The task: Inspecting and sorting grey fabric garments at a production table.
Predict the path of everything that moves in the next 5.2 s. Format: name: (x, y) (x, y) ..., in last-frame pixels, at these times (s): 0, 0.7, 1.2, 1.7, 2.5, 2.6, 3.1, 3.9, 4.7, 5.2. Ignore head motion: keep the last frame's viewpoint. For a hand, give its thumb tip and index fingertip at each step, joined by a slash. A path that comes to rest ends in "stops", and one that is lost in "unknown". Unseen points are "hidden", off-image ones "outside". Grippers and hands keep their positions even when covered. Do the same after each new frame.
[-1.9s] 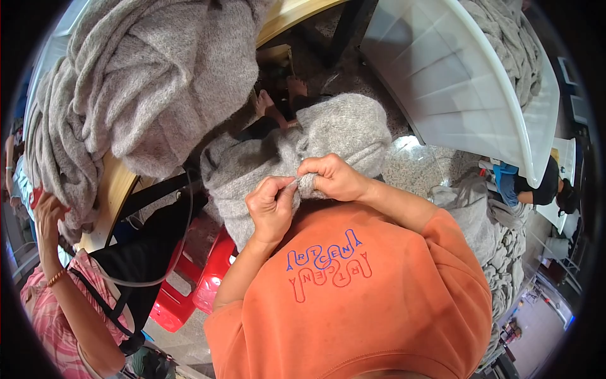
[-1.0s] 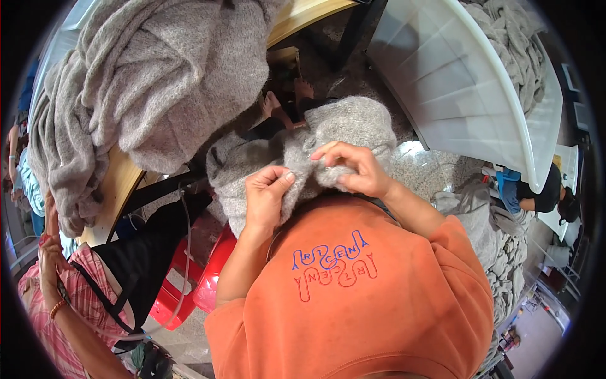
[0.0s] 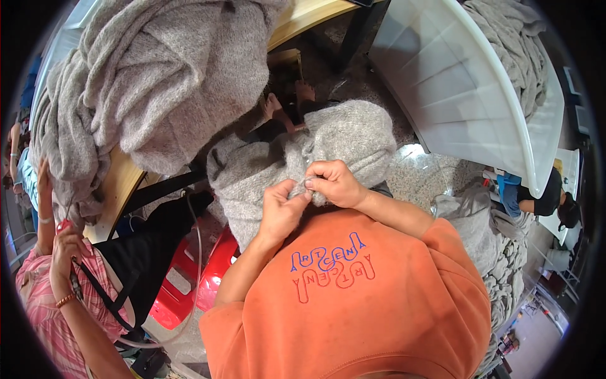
grey knit cardigan: (303, 161) (305, 160) (305, 160) (311, 152) (316, 144) (316, 143) (318, 139) (299, 148) (315, 157) (508, 47)
left hand: (308, 192)/(308, 193) (278, 172)/(281, 170) (301, 179)/(303, 182) (297, 184)/(298, 185) (296, 182)/(296, 179) (294, 182)/(294, 180) (297, 179)/(294, 181) (256, 196)/(239, 183) (270, 174)/(263, 164) outside
right hand: (308, 187)/(309, 187) (352, 175)/(347, 169) (325, 198)/(316, 195) (315, 190)/(311, 190) (310, 181)/(303, 182) (309, 181)/(304, 181) (304, 177)/(308, 172) (343, 159)/(349, 128) (389, 151)/(385, 141) (417, 151)/(418, 146)

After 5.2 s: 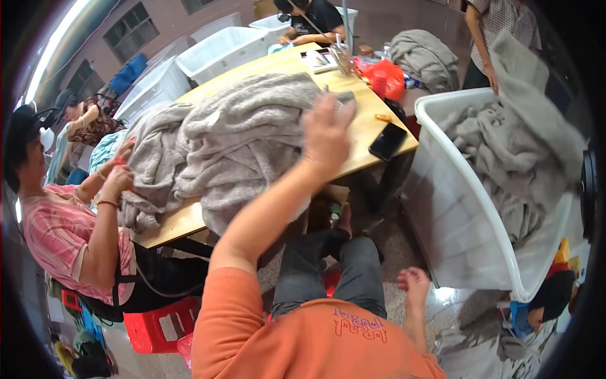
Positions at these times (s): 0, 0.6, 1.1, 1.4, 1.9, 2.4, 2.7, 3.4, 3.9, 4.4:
grey knit cardigan: (256, 133) (277, 205) (281, 219) (274, 214) (236, 194) (303, 254) (314, 249) (184, 259) (167, 268) (213, 264)
left hand: (350, 134)/(351, 103) (337, 300)/(352, 281) (247, 256)/(244, 252) (237, 177)/(204, 167) (89, 192)/(101, 156) (278, 268)/(287, 267) (281, 207)/(285, 195) (173, 282)/(190, 264) (258, 327)/(274, 311) (166, 285)/(180, 256)
right hand: (407, 272)/(409, 269) (369, 256)/(370, 229) (344, 260)/(343, 249) (324, 273)/(321, 266) (377, 258)/(384, 244) (390, 283)/(385, 285) (338, 307)/(341, 292) (325, 246)/(333, 216) (347, 254)/(345, 230) (390, 236)/(385, 224)

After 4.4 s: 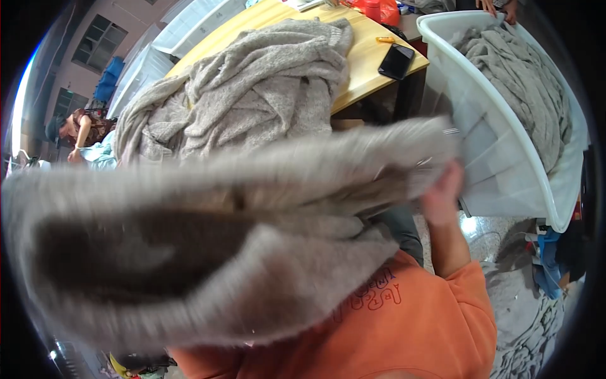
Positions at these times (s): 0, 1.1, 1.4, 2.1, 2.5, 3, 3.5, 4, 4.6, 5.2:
grey knit cardigan: (237, 227) (354, 204) (356, 202) (366, 195) (362, 197) (357, 200) (345, 190) stops
left hand: (180, 269)/(188, 228) (329, 221)/(315, 218) (307, 206)/(307, 206) (344, 227)/(342, 224) (341, 221)/(343, 218) (333, 213)/(336, 208) (340, 209)/(340, 214) (333, 213)/(335, 213) (323, 212)/(324, 206) (275, 206)/(276, 198)
right hand: (425, 159)/(416, 146) (372, 180)/(379, 170) (389, 192)/(391, 179) (347, 227)/(350, 226) (394, 170)/(402, 173) (376, 184)/(374, 174) (352, 224)/(344, 221) (347, 216)/(341, 211) (340, 212)/(336, 206) (370, 176)/(363, 171)

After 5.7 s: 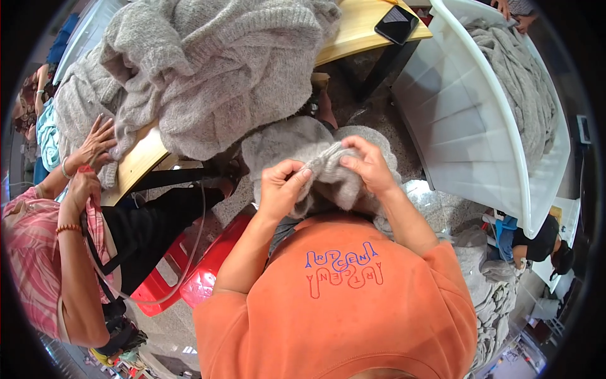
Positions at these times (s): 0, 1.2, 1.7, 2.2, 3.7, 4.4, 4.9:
left hand: (310, 170)/(311, 173) (283, 172)/(284, 174) (278, 171)/(280, 173) (312, 185)/(313, 185) (307, 191)/(305, 188) (308, 199)/(308, 194) (305, 200)/(306, 197)
right hand: (340, 161)/(336, 143) (334, 180)/(332, 163) (351, 176)/(345, 172) (328, 202)/(321, 200) (320, 192)/(317, 189) (329, 202)/(323, 196) (326, 194)/(315, 182)

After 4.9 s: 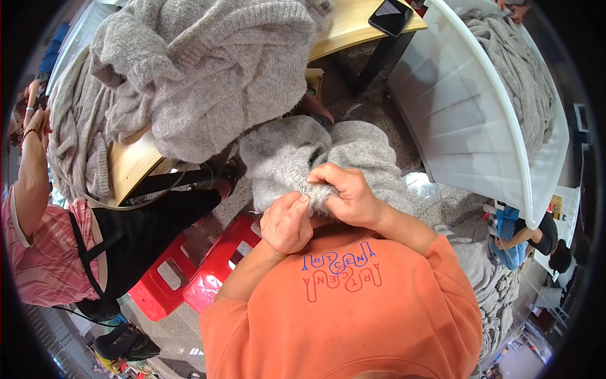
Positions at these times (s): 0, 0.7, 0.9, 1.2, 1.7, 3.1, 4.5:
grey knit cardigan: (322, 161) (322, 160) (320, 160) (316, 140) (317, 144) (312, 166) (320, 157)
left hand: (303, 199)/(304, 197) (304, 191)/(304, 184) (279, 181)/(283, 173) (293, 184)/(297, 178) (298, 188)/(297, 185) (268, 186)/(265, 186) (304, 193)/(304, 184)
right hand: (325, 192)/(313, 181) (324, 188)/(323, 179) (340, 169)/(332, 162) (323, 177)/(317, 162) (309, 176)/(306, 180) (366, 165)/(356, 153) (313, 190)/(309, 186)

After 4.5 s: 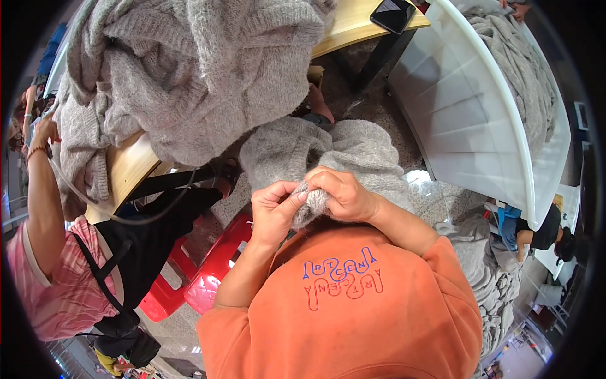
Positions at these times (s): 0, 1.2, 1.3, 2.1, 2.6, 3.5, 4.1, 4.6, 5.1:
grey knit cardigan: (322, 159) (319, 162) (319, 162) (313, 168) (320, 163) (326, 173) (332, 166) stops
left hand: (306, 196)/(306, 187) (302, 189)/(298, 190) (302, 189)/(298, 191) (262, 193)/(264, 185) (302, 197)/(298, 188) (263, 183)/(268, 182) (307, 187)/(309, 187) (310, 193)/(311, 188) (305, 196)/(306, 192)
right hand: (315, 194)/(311, 190) (321, 196)/(316, 189) (318, 194)/(316, 188) (344, 194)/(328, 178) (308, 192)/(309, 193) (345, 192)/(344, 185) (331, 216)/(319, 211) (326, 192)/(321, 189) (321, 195)/(314, 190)

